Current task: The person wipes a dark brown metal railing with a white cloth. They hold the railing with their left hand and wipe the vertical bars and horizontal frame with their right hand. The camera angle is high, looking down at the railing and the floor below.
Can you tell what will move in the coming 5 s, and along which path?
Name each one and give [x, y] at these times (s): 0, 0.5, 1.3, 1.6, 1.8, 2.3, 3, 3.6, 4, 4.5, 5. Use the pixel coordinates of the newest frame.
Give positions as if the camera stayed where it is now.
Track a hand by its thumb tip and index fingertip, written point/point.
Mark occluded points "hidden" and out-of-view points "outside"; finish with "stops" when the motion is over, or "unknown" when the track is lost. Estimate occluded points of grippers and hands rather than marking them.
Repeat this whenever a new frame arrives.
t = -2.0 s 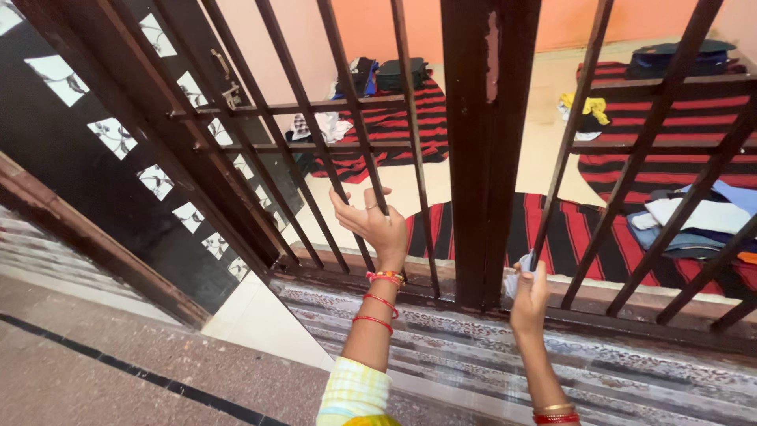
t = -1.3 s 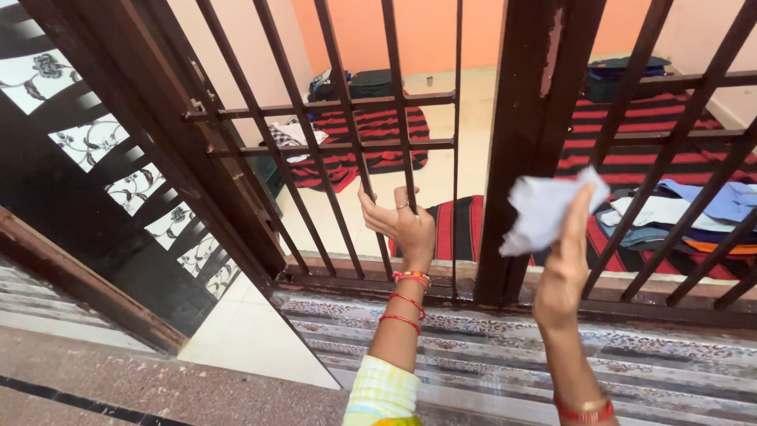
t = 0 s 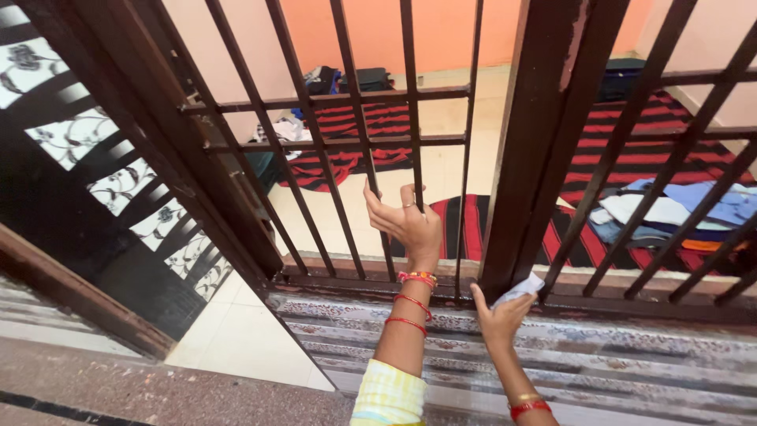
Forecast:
white cloth: [520, 290] [521, 303] [459, 168] [445, 212] [447, 256] [457, 321] [474, 352] [422, 300] [381, 276] [307, 279] [403, 282]
left hand: [413, 197]/[414, 188] [415, 195]/[416, 184] [413, 198]/[411, 186] [410, 201]/[403, 186] [413, 201]/[404, 187] [416, 205]/[409, 186] [365, 198]/[288, 173] [347, 206]/[290, 185] [340, 205]/[289, 183] [342, 203]/[291, 180] [349, 204]/[294, 183]
right hand: [473, 289]/[534, 290] [518, 320]/[520, 310] [455, 200]/[460, 164] [444, 241]/[439, 216] [444, 279]/[441, 261] [460, 334]/[477, 304] [480, 352]/[483, 330] [424, 321]/[423, 300] [355, 302]/[358, 289] [318, 285]/[320, 270] [401, 305]/[391, 280]

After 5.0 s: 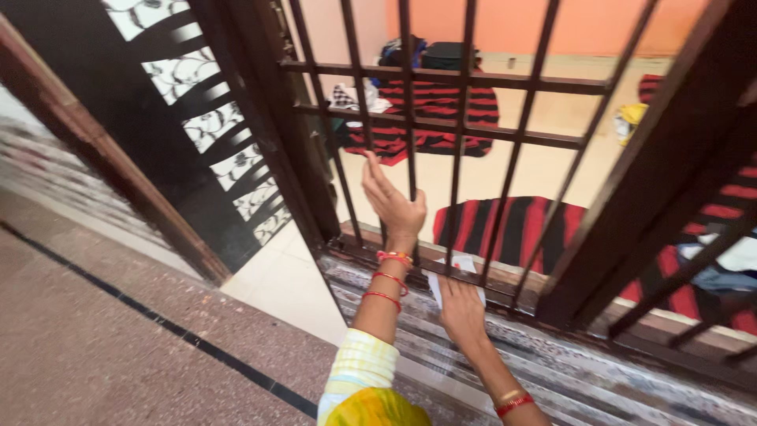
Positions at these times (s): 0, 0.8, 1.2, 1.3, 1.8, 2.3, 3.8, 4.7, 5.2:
white cloth: [454, 278] [423, 249] [352, 249] [359, 249] [468, 303] hidden outside [718, 381] hidden
left hand: [417, 187]/[366, 155] [413, 185]/[363, 151] [415, 183]/[368, 150] [418, 184]/[370, 150] [417, 187]/[370, 152] [415, 186]/[371, 150] [402, 191]/[365, 172] [403, 179]/[365, 169] [401, 176]/[363, 167]
right hand: [447, 301]/[442, 274] [393, 286]/[401, 268] [378, 272]/[381, 256] [381, 273]/[384, 257] [468, 333]/[456, 298] outside [705, 366]/[699, 361] [675, 365]/[676, 358] [700, 372]/[695, 373]

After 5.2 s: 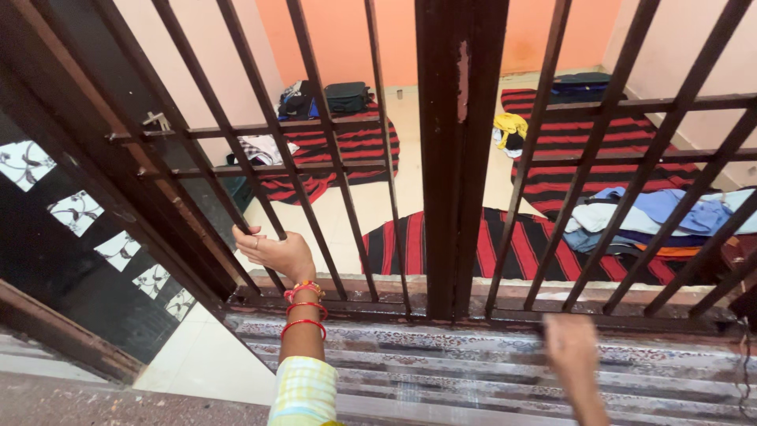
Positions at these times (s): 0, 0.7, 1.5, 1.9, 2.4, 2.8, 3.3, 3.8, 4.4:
white cloth: hidden hidden [695, 323] [558, 318] [566, 264] [569, 203] [538, 291] [549, 314] [512, 210]
right hand: [550, 323]/[550, 326] [575, 315]/[577, 327] [654, 319]/[656, 325] [544, 333]/[544, 317] [580, 290]/[595, 246] [599, 182]/[580, 179] [523, 280]/[528, 282] [554, 325]/[559, 306] [564, 183]/[520, 178]

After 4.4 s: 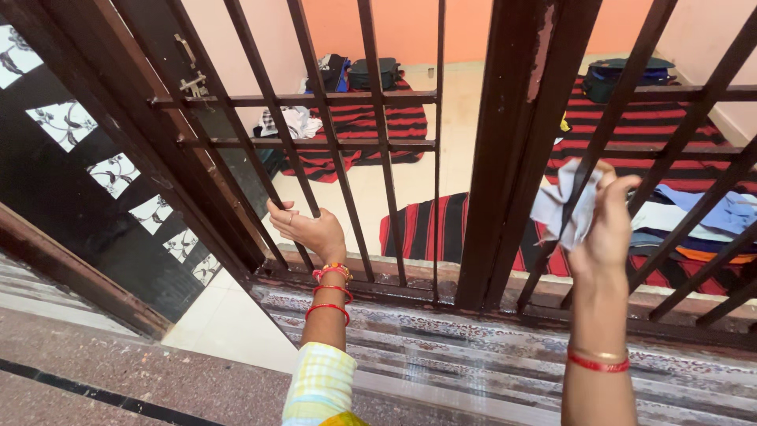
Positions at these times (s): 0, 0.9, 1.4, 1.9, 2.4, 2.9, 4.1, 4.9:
white cloth: [568, 204] [524, 288] [539, 220] [533, 105] [502, 249] [504, 297] [492, 271] [462, 287]
right hand: [635, 178]/[580, 169] [530, 303]/[542, 275] [523, 271]/[548, 225] [485, 143]/[501, 98] [502, 255]/[502, 234] [498, 304]/[518, 284] [456, 262]/[449, 237] [469, 274]/[461, 256]

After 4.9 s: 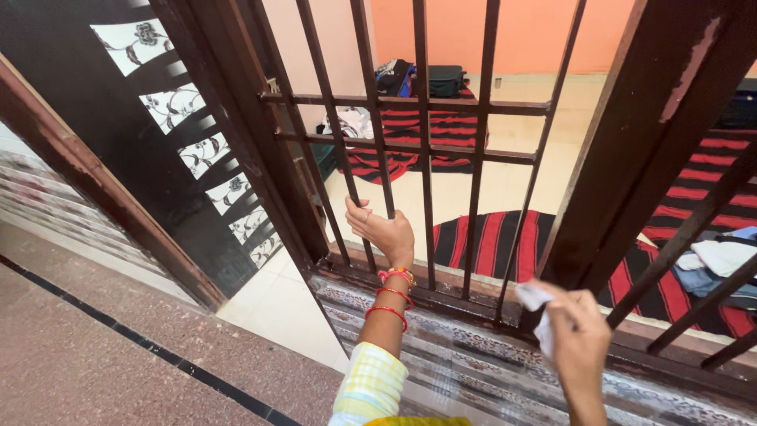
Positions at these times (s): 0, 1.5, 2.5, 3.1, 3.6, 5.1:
white cloth: [539, 312] [502, 311] [469, 293] [471, 327] outside [664, 367]
right hand: [548, 299]/[541, 278] [500, 322]/[509, 299] [474, 295]/[478, 274] [486, 335]/[477, 307] outside/[592, 419] [665, 398]/[649, 355]

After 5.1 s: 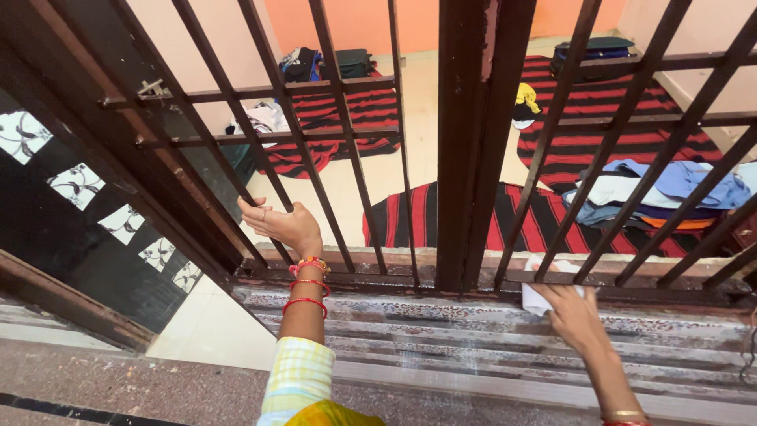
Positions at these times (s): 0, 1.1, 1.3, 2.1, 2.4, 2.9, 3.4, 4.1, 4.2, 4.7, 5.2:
white cloth: [546, 288] [544, 296] [542, 294] [535, 274] [541, 288] [533, 315] [610, 225] [539, 250] [529, 268] [527, 261] [535, 274]
right hand: [551, 312]/[535, 281] [530, 287]/[531, 273] [530, 283]/[531, 272] [517, 291]/[521, 278] [526, 289]/[528, 283] [549, 319]/[542, 307] [632, 240]/[628, 209] [561, 236]/[545, 239] [549, 252]/[536, 256] [538, 266]/[541, 257] [540, 276]/[551, 267]

